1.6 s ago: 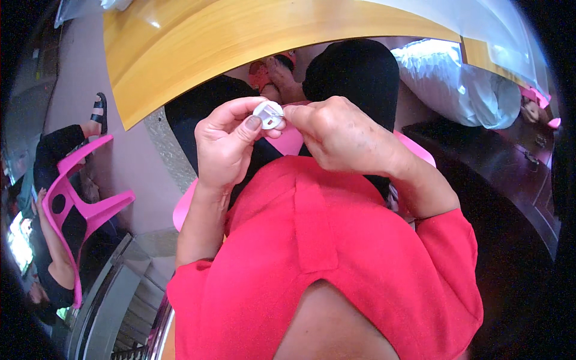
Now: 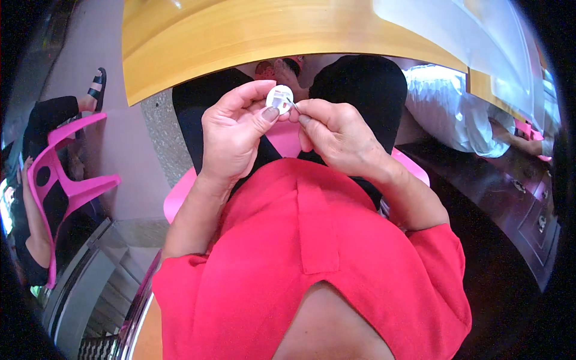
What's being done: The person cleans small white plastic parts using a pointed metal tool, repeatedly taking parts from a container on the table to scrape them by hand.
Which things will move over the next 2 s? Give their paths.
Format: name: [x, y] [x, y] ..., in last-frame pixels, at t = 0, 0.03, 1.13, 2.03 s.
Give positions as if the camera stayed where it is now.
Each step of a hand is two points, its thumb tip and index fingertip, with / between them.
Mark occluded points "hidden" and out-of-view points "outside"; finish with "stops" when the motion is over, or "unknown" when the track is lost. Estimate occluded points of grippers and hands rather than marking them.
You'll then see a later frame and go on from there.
small round white plastic part: [280, 99] [279, 99] [294, 117] [289, 119]
thin pointed metal tool: [294, 106] [294, 106] [298, 121] [294, 125]
left hand: [275, 111]/[275, 84] [276, 111]/[275, 84] [293, 128]/[297, 112] [282, 111]/[298, 104]
right hand: [302, 119]/[292, 120] [302, 119]/[291, 119] [321, 144]/[313, 130] [313, 140]/[311, 136]

